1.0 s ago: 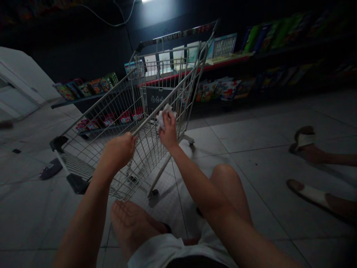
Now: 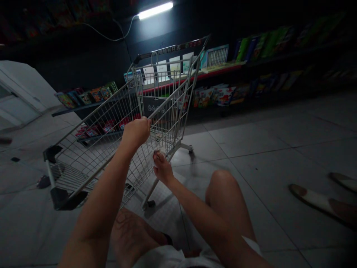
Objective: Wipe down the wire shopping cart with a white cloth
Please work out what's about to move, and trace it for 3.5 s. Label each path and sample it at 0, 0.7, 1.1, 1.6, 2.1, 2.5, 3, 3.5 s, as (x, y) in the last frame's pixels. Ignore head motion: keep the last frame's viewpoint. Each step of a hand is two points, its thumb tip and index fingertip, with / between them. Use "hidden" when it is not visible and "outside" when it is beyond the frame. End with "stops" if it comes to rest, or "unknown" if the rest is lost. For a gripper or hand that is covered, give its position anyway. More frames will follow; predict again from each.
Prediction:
wire shopping cart: (134, 130) (134, 131) (132, 134) (131, 137) (130, 136) (128, 139) (122, 142) (117, 144)
white cloth: (158, 155) (164, 160) (176, 122) (165, 162) (152, 146) (134, 123) (169, 100) (196, 87)
left hand: (150, 121)/(144, 124) (143, 125)/(137, 129) (133, 132)/(128, 136) (131, 134)/(126, 137) (131, 133)/(126, 137) (129, 136)/(125, 139) (119, 148)/(112, 155) (114, 150)/(110, 149)
right hand: (156, 165)/(151, 151) (161, 169)/(158, 157) (170, 135)/(170, 120) (160, 169)/(160, 158) unknown

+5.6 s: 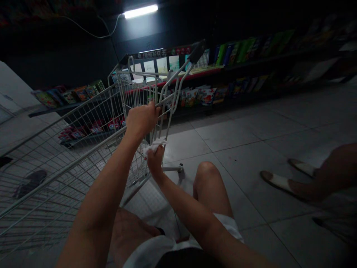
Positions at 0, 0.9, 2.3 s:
wire shopping cart: (109, 141) (104, 145) (92, 157)
white cloth: (155, 150) (195, 62) (243, 27)
left hand: (158, 109)/(152, 110) (151, 114)/(145, 118) (106, 138)/(107, 142)
right hand: (148, 154)/(150, 146) (184, 86)/(183, 59) (212, 69)/(204, 26)

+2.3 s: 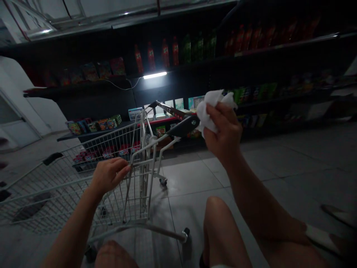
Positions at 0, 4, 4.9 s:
wire shopping cart: (114, 179) (124, 163) (128, 159)
white cloth: (214, 109) (145, 134) (129, 154)
left hand: (127, 164)/(126, 168) (92, 156)/(81, 161) (105, 149)/(102, 148)
right hand: (201, 125)/(192, 106) (146, 138)/(142, 128) (127, 167)/(122, 156)

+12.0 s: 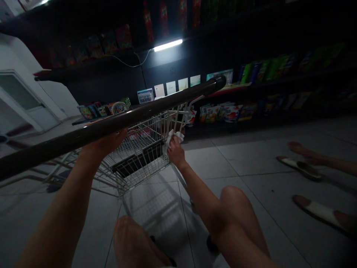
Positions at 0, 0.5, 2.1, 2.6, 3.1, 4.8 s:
wire shopping cart: (133, 149) (136, 148) (127, 152) (120, 161) (124, 164) hidden
white cloth: (174, 138) (181, 132) (207, 91) (185, 103) (163, 114) (151, 124)
left hand: (126, 129)/(125, 124) (144, 126)/(140, 110) (171, 114)/(169, 111) (161, 125)/(156, 123) (157, 136)/(157, 126) unknown
right hand: (169, 146)/(168, 137) (179, 143)/(174, 134) (208, 101)/(201, 91) unknown

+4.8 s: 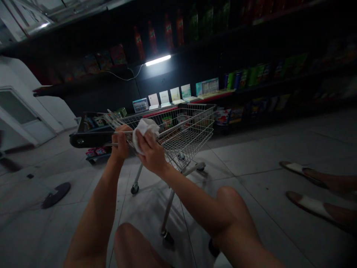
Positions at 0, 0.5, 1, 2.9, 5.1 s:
wire shopping cart: hidden (167, 139) (166, 139) (166, 138) (159, 141)
white cloth: (145, 132) (162, 166) (163, 169) (179, 151) (158, 153)
right hand: (141, 149)/(136, 132) (157, 179)/(151, 165) (159, 184)/(156, 169) (173, 152)/(173, 145) (152, 163)/(154, 151)

